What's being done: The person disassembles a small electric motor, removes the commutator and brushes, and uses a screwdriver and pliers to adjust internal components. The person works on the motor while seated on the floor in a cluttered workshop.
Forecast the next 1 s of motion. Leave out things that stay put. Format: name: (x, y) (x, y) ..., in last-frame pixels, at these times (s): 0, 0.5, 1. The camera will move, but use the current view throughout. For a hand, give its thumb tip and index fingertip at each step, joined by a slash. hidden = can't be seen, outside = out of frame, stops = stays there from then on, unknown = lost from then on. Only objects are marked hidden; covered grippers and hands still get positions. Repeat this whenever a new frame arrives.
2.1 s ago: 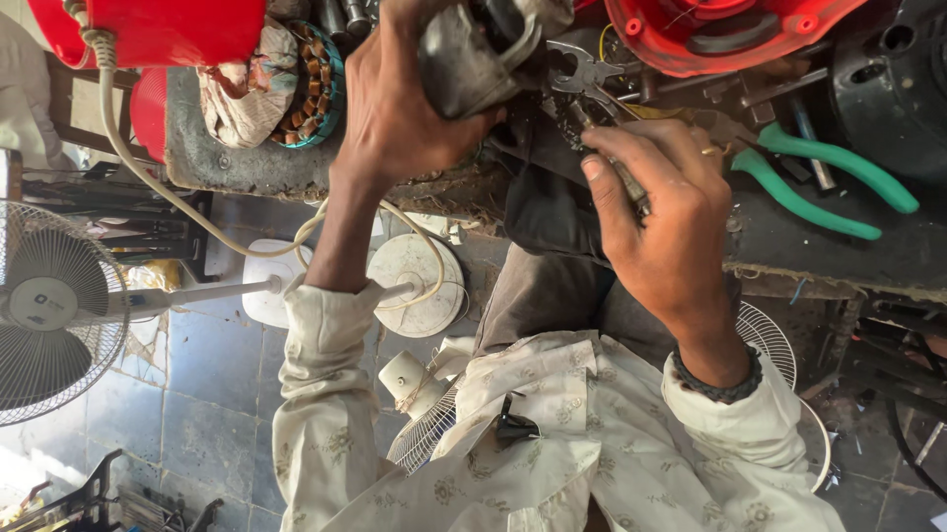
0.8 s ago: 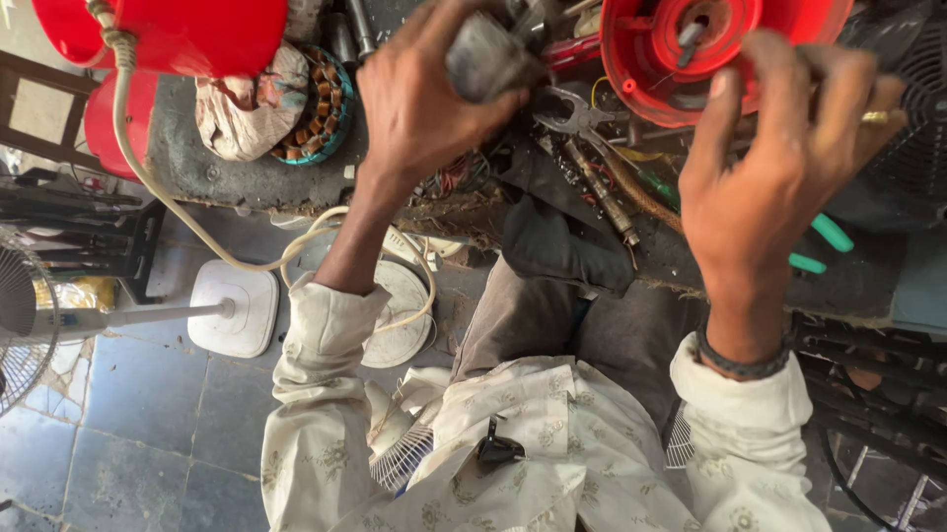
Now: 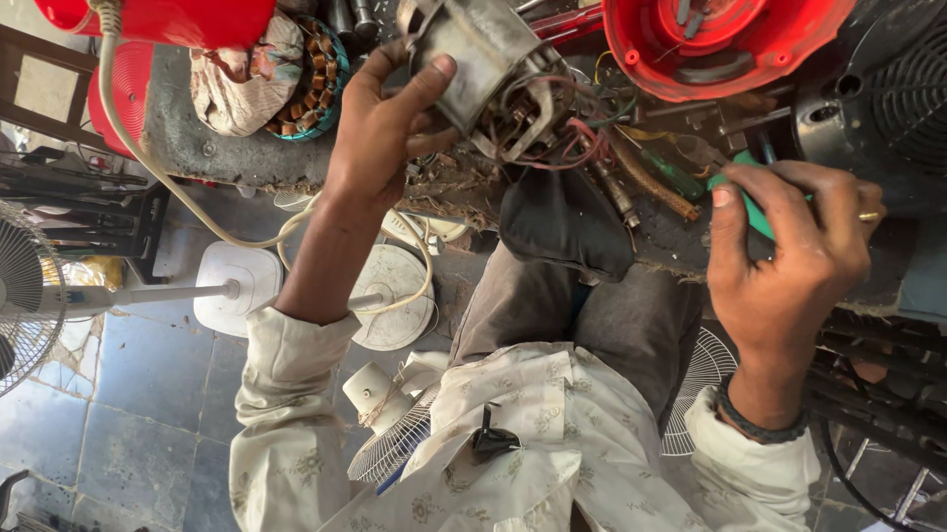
small metal electric motor: (485, 71) (508, 63) (503, 47)
left hand: (442, 66)/(432, 45) (467, 88)/(426, 24) (486, 117)/(440, 42)
right hand: (730, 213)/(732, 197) (703, 224)/(712, 218) (700, 224)/(708, 211)

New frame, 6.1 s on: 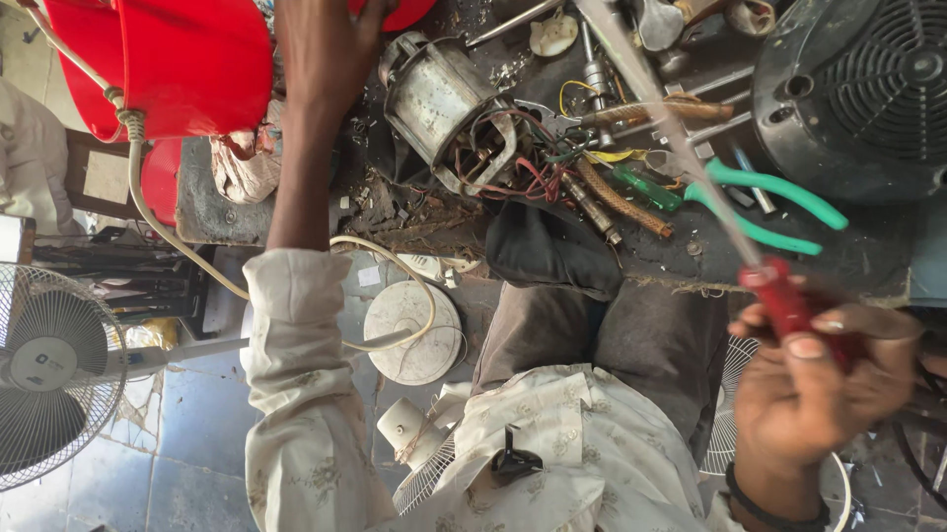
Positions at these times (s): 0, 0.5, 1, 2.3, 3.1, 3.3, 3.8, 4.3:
small metal electric motor: (451, 111) (451, 111) (485, 133) (503, 124) stops
long red-handled screwdriver: (725, 214) (664, 252) (643, 250) (642, 252) (633, 259) stops
left hand: outside (474, 116)/(487, 62) (494, 133)/(492, 97) (512, 127)/(514, 98) (514, 131)/(518, 99) (514, 127)/(516, 94) (514, 127)/(518, 100) (515, 127)/(517, 104)
right hand: (801, 337)/(826, 333) (748, 330)/(761, 322) (728, 329)/(732, 314) (688, 331)/(703, 286) (681, 333)/(667, 288) (671, 338)/(677, 291) (680, 333)/(677, 291) (682, 332)/(665, 293)

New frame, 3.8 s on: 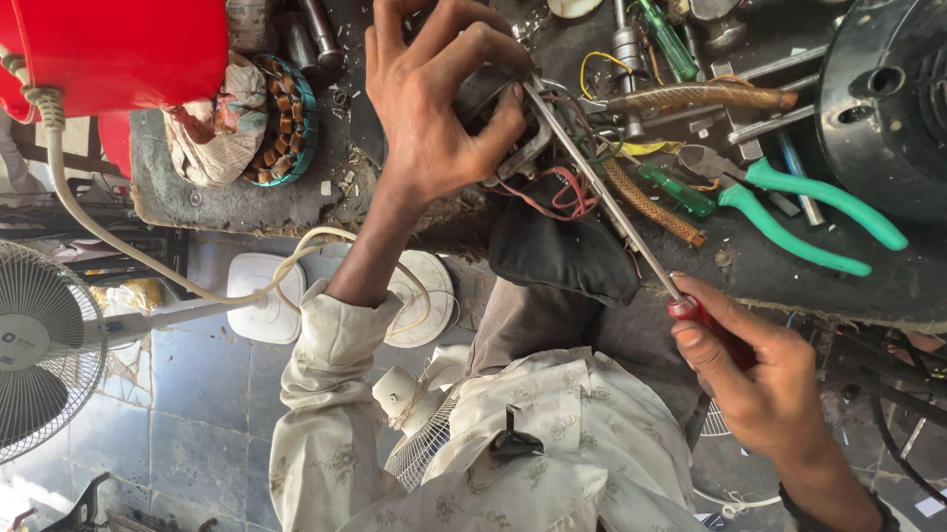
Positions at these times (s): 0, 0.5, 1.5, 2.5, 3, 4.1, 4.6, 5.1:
small metal electric motor: (496, 106) (496, 110) (494, 119) (497, 98) (492, 105) (465, 109) stops
long red-handled screwdriver: (639, 244) (637, 246) (627, 244) (628, 229) (624, 225) (689, 238) (676, 253) (561, 296)
left hand: (504, 105)/(509, 73) (506, 105)/(508, 78) (498, 108)/(503, 73) (487, 115)/(497, 71) (483, 110)/(493, 76) (450, 135)/(457, 85) (494, 241)/(512, 218) (625, 366)/(675, 359)
right hand: (685, 334)/(683, 286) (686, 332)/(669, 287) (664, 339)/(672, 291) (664, 315)/(684, 265) (669, 314)/(699, 266) (694, 343)/(728, 298) (682, 355)/(715, 307) (641, 386)/(674, 345)

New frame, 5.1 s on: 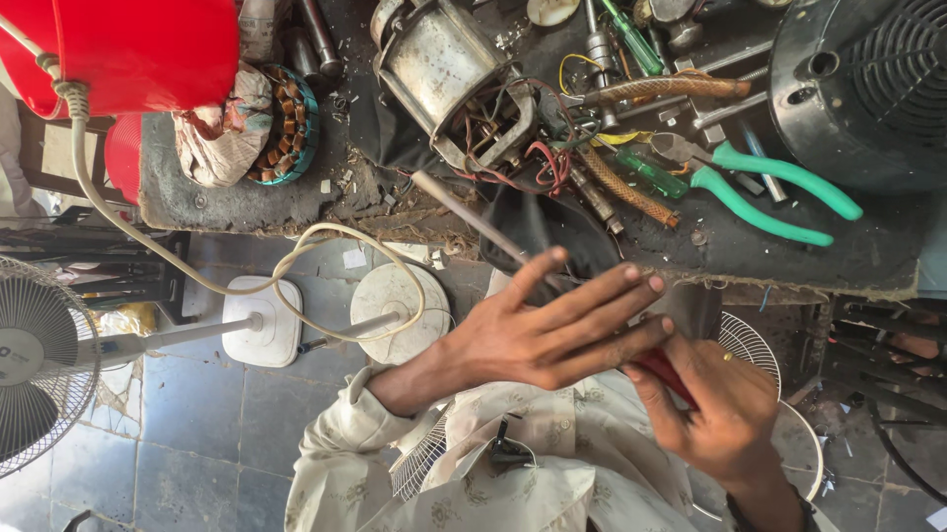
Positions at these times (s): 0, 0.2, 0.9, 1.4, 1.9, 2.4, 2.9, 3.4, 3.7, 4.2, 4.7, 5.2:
long red-handled screwdriver: (550, 276) (537, 287) (569, 311) (585, 264) (569, 257) (566, 255) (561, 251) (568, 246) (568, 244) (576, 224) (570, 241) (578, 248)
left hand: (612, 334)/(658, 319) (594, 324)/(641, 312) (552, 300)/(589, 296) (425, 144)/(354, 58) (442, 146)/(373, 58) (448, 140)/(381, 50) (457, 134)/(385, 45) (457, 135)/(384, 46) (460, 136)/(385, 45) (460, 116)/(397, 38) (457, 132)/(385, 47) (455, 138)/(377, 57)
right hand: (630, 360)/(660, 318) (634, 365)/(664, 331) (652, 364)/(685, 329) (644, 337)/(654, 301) (621, 327)/(633, 288) (626, 324)/(616, 282) (612, 327)/(602, 284) (614, 322)/(616, 276) (615, 320)/(618, 275) (633, 308)/(632, 266) (619, 316)/(625, 270) (628, 328)/(633, 281)

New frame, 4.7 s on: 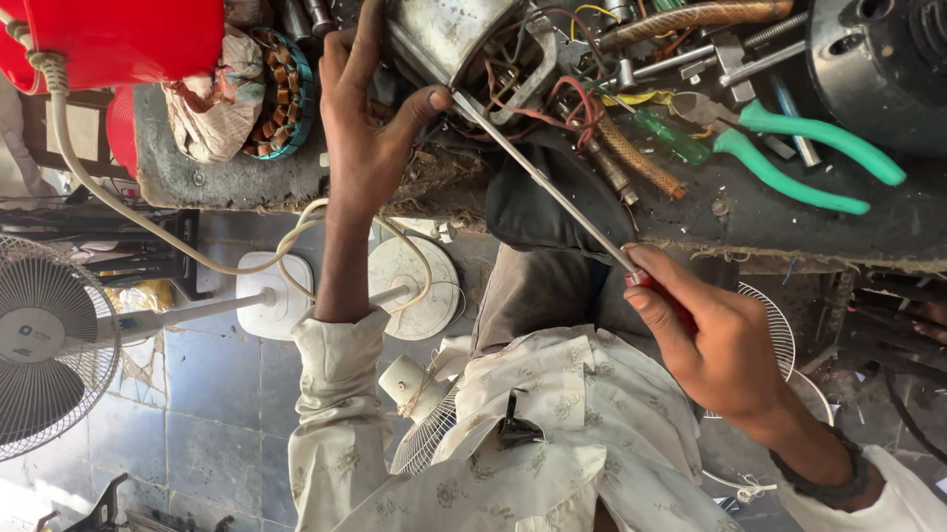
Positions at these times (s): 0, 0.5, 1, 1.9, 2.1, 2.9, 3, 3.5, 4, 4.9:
small metal electric motor: (466, 41) (458, 36) (456, 41) (451, 34) (451, 34) (451, 34) (451, 34) (451, 34) (476, 51) (504, 47)
long red-handled screwdriver: (580, 219) (588, 225) (592, 226) (752, 268) (859, 266) outside outside (604, 48) (604, 48) hidden
green-handled cutting pliers: (778, 143) (778, 143) (778, 143) (778, 143) (778, 143) (778, 143) (778, 143) (778, 143) (845, 195) (620, 39)
left hand: (456, 101)/(374, 6) (454, 108)/(365, 18) (452, 111)/(364, 23) (413, 122)/(341, 53) (414, 117)/(362, 57) (456, 126)/(424, 82) (456, 127)/(424, 80) (422, 90)/(389, 35) outside outside
right hand: (632, 298)/(639, 248) (641, 310)/(647, 260) (668, 313)/(664, 259) (828, 327)/(854, 276) (849, 315)/(879, 274) (709, 45)/outside (707, 60)/(735, 7) (745, 188)/(821, 112) (828, 236)/(878, 211) (671, 106)/outside

